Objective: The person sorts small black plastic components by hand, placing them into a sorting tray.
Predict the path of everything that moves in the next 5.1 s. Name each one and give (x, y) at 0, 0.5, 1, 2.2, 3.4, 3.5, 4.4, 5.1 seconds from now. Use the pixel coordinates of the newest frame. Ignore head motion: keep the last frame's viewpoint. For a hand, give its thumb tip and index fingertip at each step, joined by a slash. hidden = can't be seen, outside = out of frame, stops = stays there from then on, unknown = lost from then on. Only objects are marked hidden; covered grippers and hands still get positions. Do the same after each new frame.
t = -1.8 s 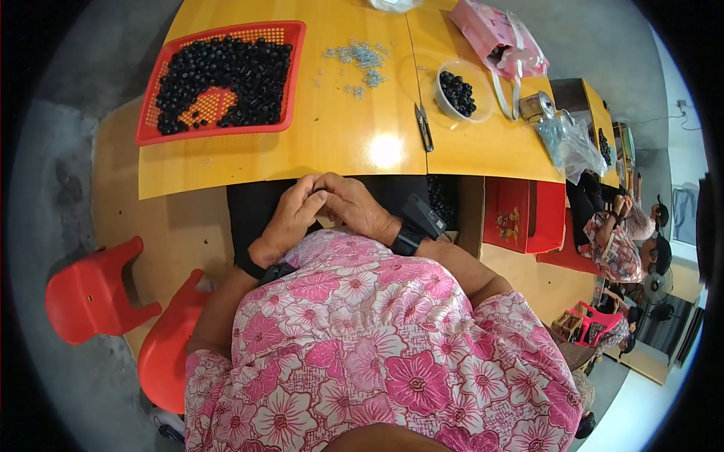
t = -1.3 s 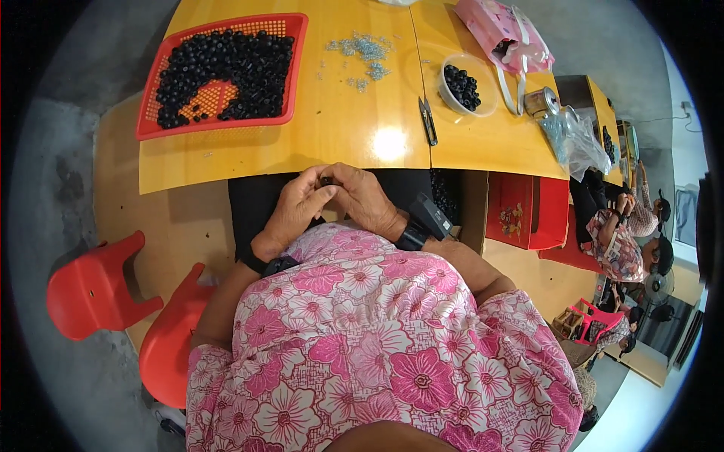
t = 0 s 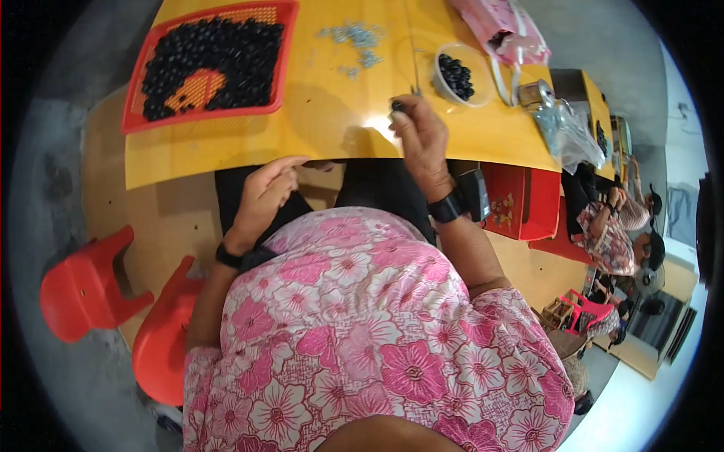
black plastic ring-shaped housing: hidden hidden hidden hidden hidden hidden (247, 104) (312, 157)
left hand: (290, 175)/(304, 162) (276, 175)/(279, 160) (275, 170)/(279, 156) (272, 169)/(279, 157) (273, 171)/(279, 160) (273, 171)/(279, 160) (265, 166)/(273, 153) (303, 156)/(313, 153)
right hand: (394, 116)/(397, 106) (407, 57)/(408, 47) (210, 90)/(192, 87) (223, 88)/(218, 84) (183, 104)/(168, 103) (187, 103)/(173, 101) (251, 116)/(244, 101) (325, 164)/(320, 152)

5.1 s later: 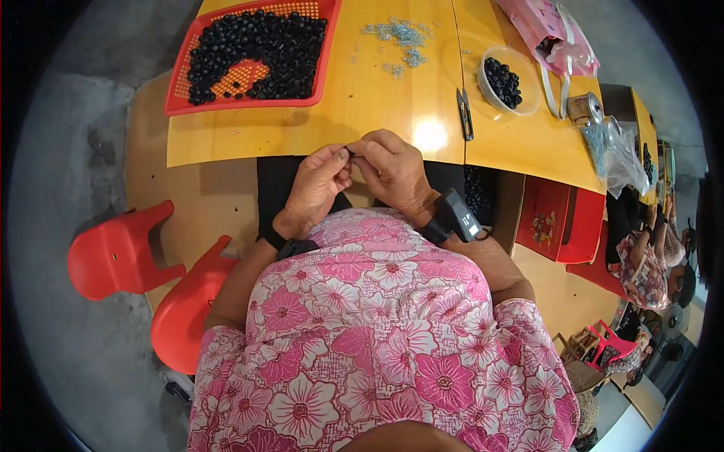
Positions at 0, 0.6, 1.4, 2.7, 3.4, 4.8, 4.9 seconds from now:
black plastic ring-shaped housing: (348, 154) (328, 163) (330, 159) (341, 162) (341, 160) (338, 166) (336, 162)
left hand: (341, 151)/(351, 149) (321, 166)/(331, 164) (323, 160)/(334, 158) (336, 167)/(341, 163) (333, 165)/(341, 158) (330, 171)/(339, 164) (328, 169)/(337, 163)
right hand: (361, 162)/(356, 149) (391, 84)/(386, 70) (356, 91)/(352, 83) (341, 156)/(338, 150) (312, 83)/(295, 78) (361, 167)/(352, 154) (360, 165)/(349, 155)

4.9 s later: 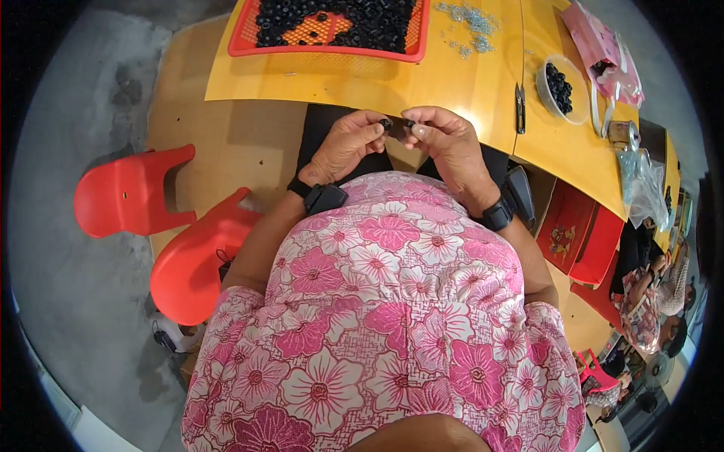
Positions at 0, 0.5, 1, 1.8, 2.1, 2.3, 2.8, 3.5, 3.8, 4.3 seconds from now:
right hand: (415, 129)/(405, 116) (411, 121)/(403, 112) (400, 128)/(396, 118) (403, 128)/(402, 119) (410, 120)/(406, 112) (407, 120)/(404, 114) (402, 123)/(395, 118) stops

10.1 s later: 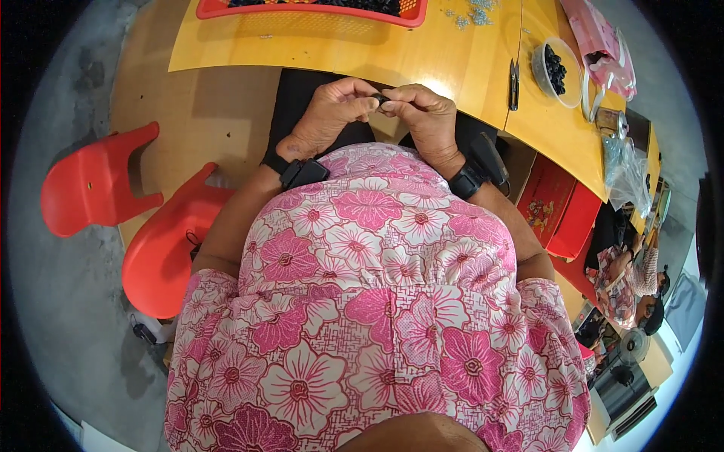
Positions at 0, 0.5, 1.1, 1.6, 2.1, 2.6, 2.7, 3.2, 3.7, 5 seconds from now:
right hand: (391, 104)/(386, 93) (390, 101)/(385, 92) (390, 97)/(385, 89) (390, 98)/(385, 89) (390, 103)/(386, 94) (390, 101)/(384, 93) (390, 101)/(384, 93) (392, 98)/(378, 98) (397, 93)/(382, 104) (400, 98)/(388, 111)

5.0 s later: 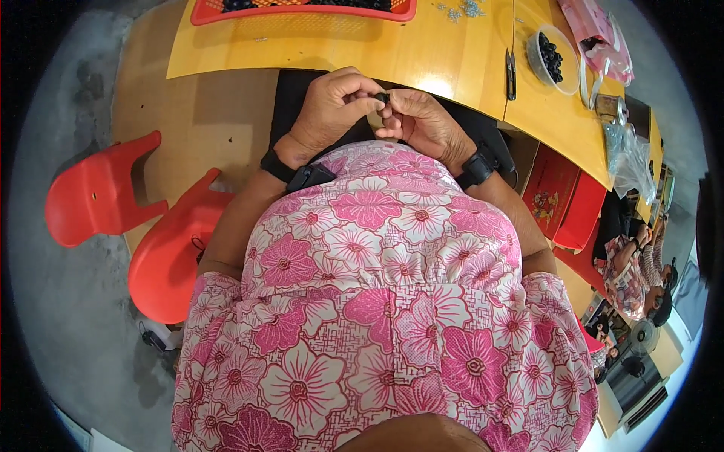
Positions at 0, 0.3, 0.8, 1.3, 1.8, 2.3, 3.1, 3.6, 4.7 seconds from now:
right hand: (396, 92)/(384, 106) (395, 96)/(382, 104) (392, 96)/(385, 91) (392, 93)/(383, 88) (394, 91)/(386, 87) (397, 91)/(386, 88) (396, 91)/(387, 86) (398, 91)/(390, 92) (399, 89)/(382, 101)

